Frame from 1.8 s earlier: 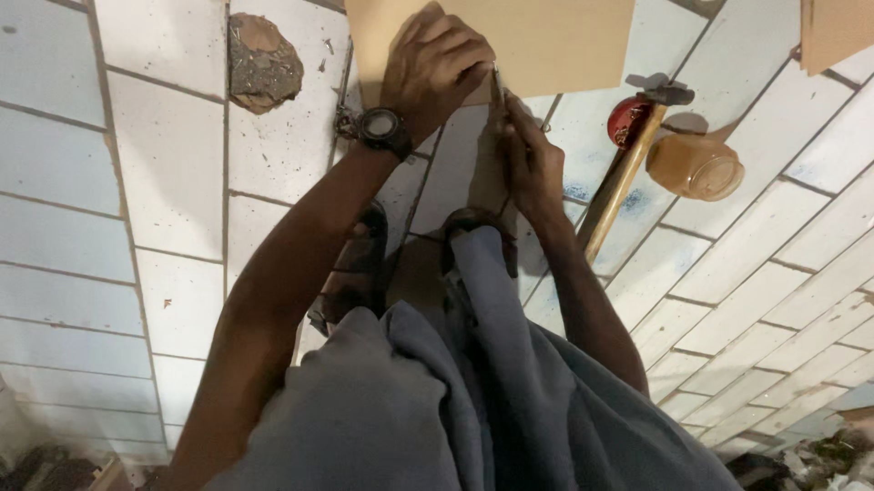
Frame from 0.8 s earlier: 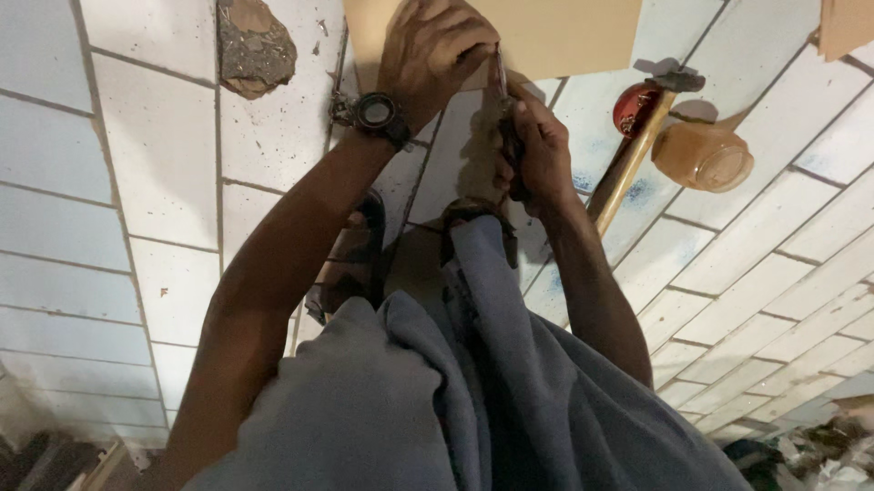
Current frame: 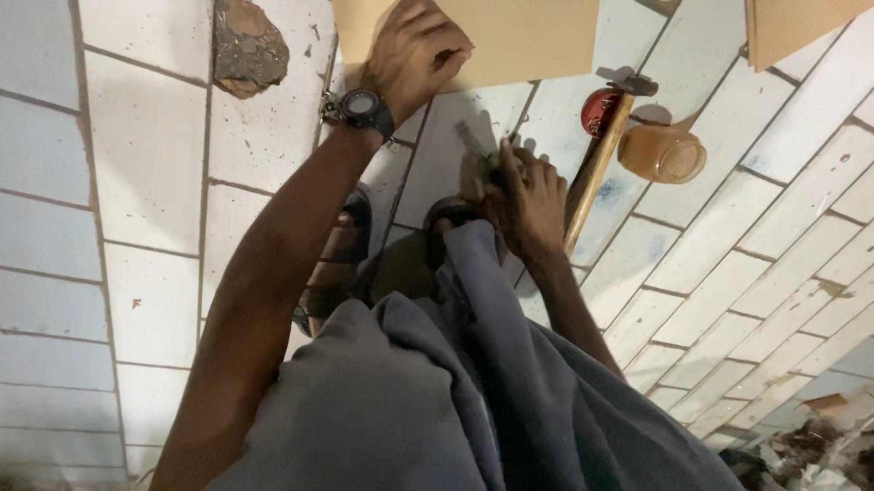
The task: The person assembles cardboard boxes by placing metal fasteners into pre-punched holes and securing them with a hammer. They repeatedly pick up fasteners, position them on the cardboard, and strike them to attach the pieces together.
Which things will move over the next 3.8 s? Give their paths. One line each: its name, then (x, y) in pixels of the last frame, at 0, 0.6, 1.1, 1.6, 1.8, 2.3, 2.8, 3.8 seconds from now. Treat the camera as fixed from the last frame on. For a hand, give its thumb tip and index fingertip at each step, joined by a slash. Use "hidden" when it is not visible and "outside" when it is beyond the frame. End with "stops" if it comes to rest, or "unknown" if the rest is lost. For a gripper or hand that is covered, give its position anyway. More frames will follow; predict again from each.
wooden-handled hammer: (601, 154) (543, 137) (553, 100) (535, 116) (563, 102) (514, 111) (574, 124) (578, 154)
blue-handled screwdriver: (492, 164) (522, 153) stops
brown cardboard sheet: (492, 34) (478, 29) (476, 21) (479, 18) (479, 11) outside outside (532, 76)
left hand: (464, 49)/(460, 47) (444, 87)/outside (440, 67)/outside (439, 96)/outside (439, 92)/outside (447, 80)/outside (438, 100)/outside (406, 47)/(424, 15)
right hand: (513, 181)/(529, 137) (544, 204)/(544, 199) (539, 170)/(548, 169) (528, 173)/(535, 173) (515, 184)/(534, 167) (528, 166)/(532, 174) (521, 184)/(533, 169) (563, 220)/(582, 174)

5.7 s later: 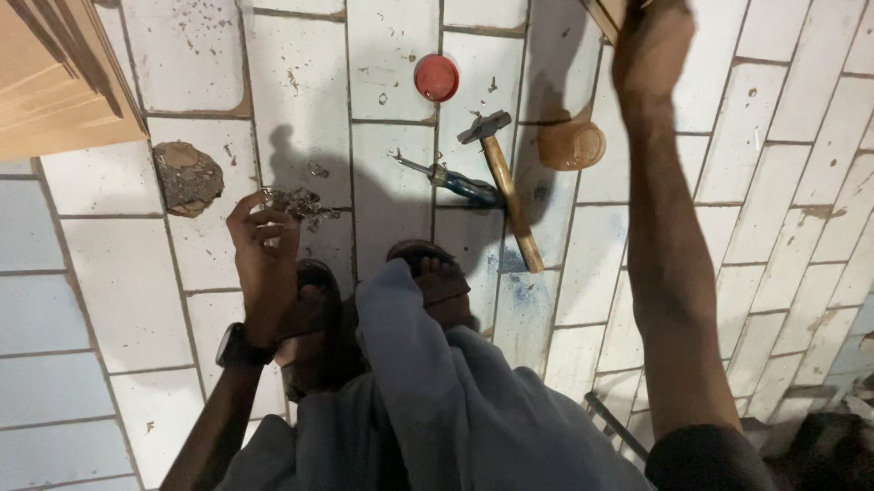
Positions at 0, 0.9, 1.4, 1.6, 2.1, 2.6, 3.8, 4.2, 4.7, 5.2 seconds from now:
brown cardboard sheet: (612, 14) outside stops
left hand: (294, 226)/(259, 195) (322, 108)/(309, 91) (350, 207)/(347, 195) (375, 266)/(373, 255) (387, 268)/(394, 261) (384, 254)/(388, 248) (356, 264)/(357, 253) (228, 224)/(232, 215) (197, 174)/(192, 166) (315, 219)/(311, 209)
right hand: outside (520, 38)/(527, 27) (492, 73)/(487, 57) (502, 90)/(495, 78) (500, 84)/(495, 70) (480, 101)/(470, 97) (587, 136)/(593, 131) (617, 133)/(609, 131) (614, 137)/(620, 134) (387, 216)/(391, 211)

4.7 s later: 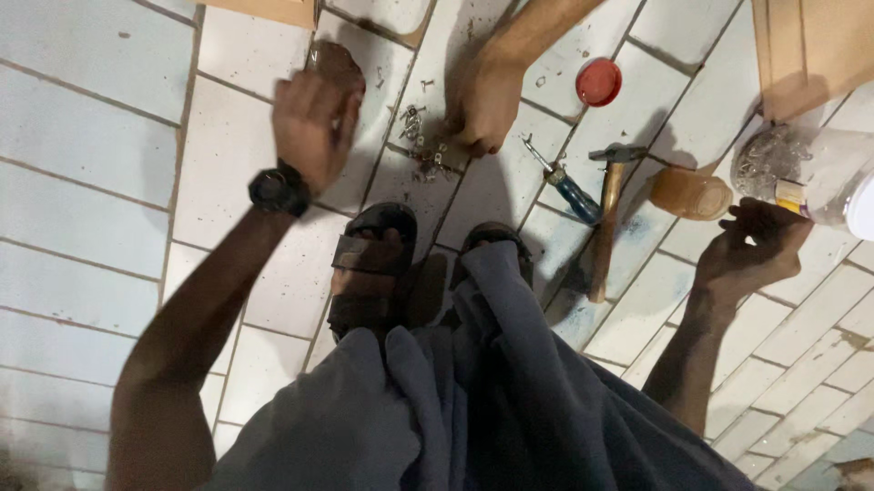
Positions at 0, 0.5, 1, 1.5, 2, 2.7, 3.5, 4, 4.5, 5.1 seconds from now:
brown cardboard sheet: outside outside outside outside outside outside outside outside outside (460, 88)
small metal ring fastener: hidden hidden (483, 195) (495, 201) (495, 197) (502, 196) (504, 187) (522, 189) (533, 188) (479, 176)
left hand: (358, 94)/(356, 85) (441, 179)/(442, 168) (470, 194)/(475, 184) (484, 204)/(488, 188) (484, 199)/(487, 185) (489, 201)/(492, 186) (489, 215)/(494, 187) outside (273, 8)/(281, 13) (449, 236)/(454, 222)
right hand: (745, 213)/(754, 212) (523, 204)/(531, 201) (505, 206)/(511, 197) (507, 202)/(505, 192) (509, 202)/(504, 192) (514, 194)/(513, 190) (510, 193)/(520, 180) (551, 170)/(547, 176) (561, 170)/(556, 172) (491, 169)/(487, 176)

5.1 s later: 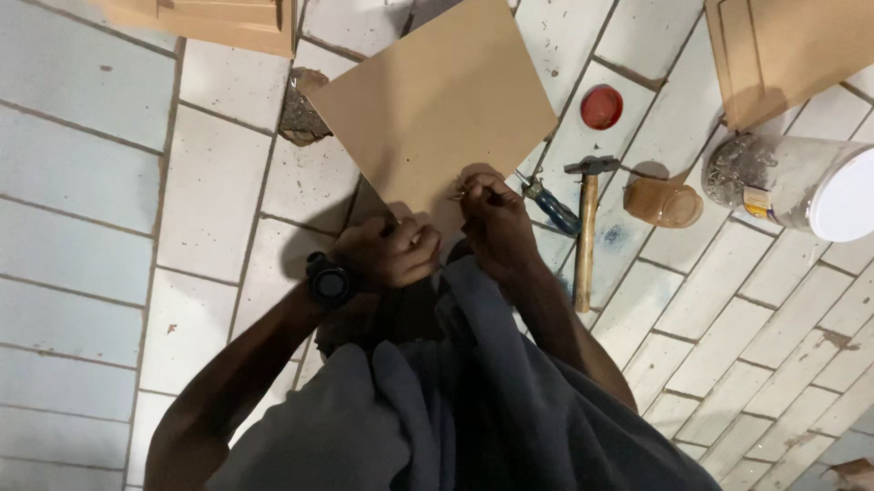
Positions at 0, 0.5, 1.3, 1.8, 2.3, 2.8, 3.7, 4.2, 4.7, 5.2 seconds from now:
blue-handled screwdriver: (545, 200) (545, 200) (545, 200) (545, 200) (545, 200) (545, 200) (547, 183) (548, 172) (521, 133) (511, 121)
brown cardboard sheet: (434, 109) (429, 113) (474, 153) (468, 152) (466, 146) (523, 136) (517, 16) (524, 6) (521, 14) (519, 10)
small metal ring fastener: (459, 192) (456, 186) (506, 190) (497, 190) (481, 190) hidden hidden hidden hidden hidden
left hand: (431, 252)/(436, 239) (407, 174)/(411, 166) (435, 219)/(431, 203) (437, 229)/(429, 222) (437, 231)/(432, 224) (491, 244)/(489, 173) (498, 91)/(492, 87) (491, 85)/(490, 79) (489, 90)/(492, 82) (490, 83)/(492, 75)
right hand: (470, 186)/(467, 192) (473, 197)/(476, 190) (514, 179)/(512, 178) (500, 174)/(516, 171) (483, 180)/(489, 178) (491, 197)/(510, 159) (529, 108)/(500, 127) (543, 190)/(555, 155) (515, 147)/(517, 110) (515, 129)/(508, 106)

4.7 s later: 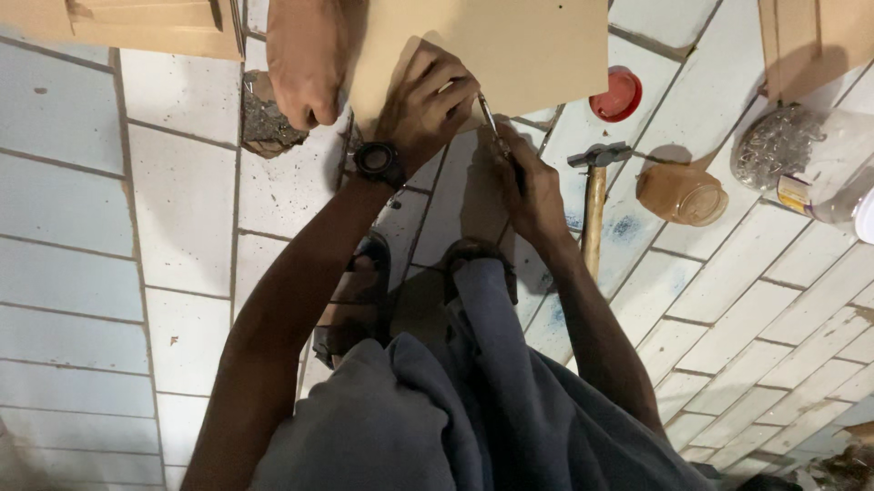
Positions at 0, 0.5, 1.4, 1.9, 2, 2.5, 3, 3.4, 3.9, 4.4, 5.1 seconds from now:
wooden-handled hammer: (594, 211) (594, 211) (594, 211) (612, 175) (542, 153) (565, 132) (513, 132) (506, 142) (609, 220) (614, 255) (614, 255)
blue-handled screwdriver: (504, 150) (493, 137) (487, 261) (504, 214) stops
brown cardboard sheet: (481, 48) (476, 46) (449, 78) (442, 70) (436, 65) (435, 71) (431, 60) (433, 83) (425, 96) (432, 129) (441, 170)
left hand: (468, 94)/(471, 85) (468, 87)/(470, 77) (467, 102)/(467, 96) (460, 144)/(442, 11) (463, 142)/(437, 2) (467, 148)/(435, 5) (466, 144)/(435, 2) (465, 150)/(431, 0) (481, 143)/(454, 32) unknown
right hand: (500, 160)/(501, 119) (500, 139)/(492, 108) (504, 241)/(519, 199) (579, 244)/(579, 230) (550, 224)/(558, 206) (548, 201)/(558, 196) (532, 196)/(547, 193) (531, 184)/(545, 184) (607, 243)/(631, 230) (493, 145)/(489, 132) (476, 210)/(478, 201)

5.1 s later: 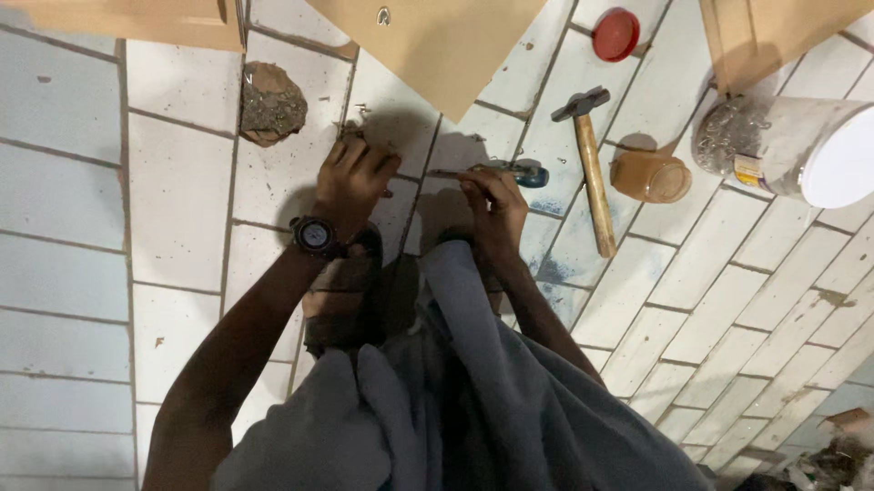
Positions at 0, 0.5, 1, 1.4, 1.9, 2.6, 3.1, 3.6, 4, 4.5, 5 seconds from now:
small metal ring fastener: hidden hidden (449, 201) (453, 197) (452, 192) (468, 197) (463, 196) (463, 203) (467, 202) (486, 129) (510, 105)
left hand: (392, 186)/(397, 159) (395, 173)/(394, 162) (442, 207)/(445, 193) (437, 201)/(446, 187) (435, 222)/(441, 187) (378, 175)/(379, 152) (400, 171)/(398, 166) (455, 208)/(456, 190) (456, 218)/(464, 200) (428, 34)/(431, 5) unknown
right hand: (466, 184)/(467, 175) (476, 191)/(474, 186) (456, 207)/(457, 197) (461, 198)/(463, 192) (459, 195)/(457, 192) (467, 196)/(468, 191) (466, 198)/(461, 188) (470, 210)/(473, 206) (469, 209)/(475, 205) (491, 139)/(489, 132) (517, 116)/(516, 112)

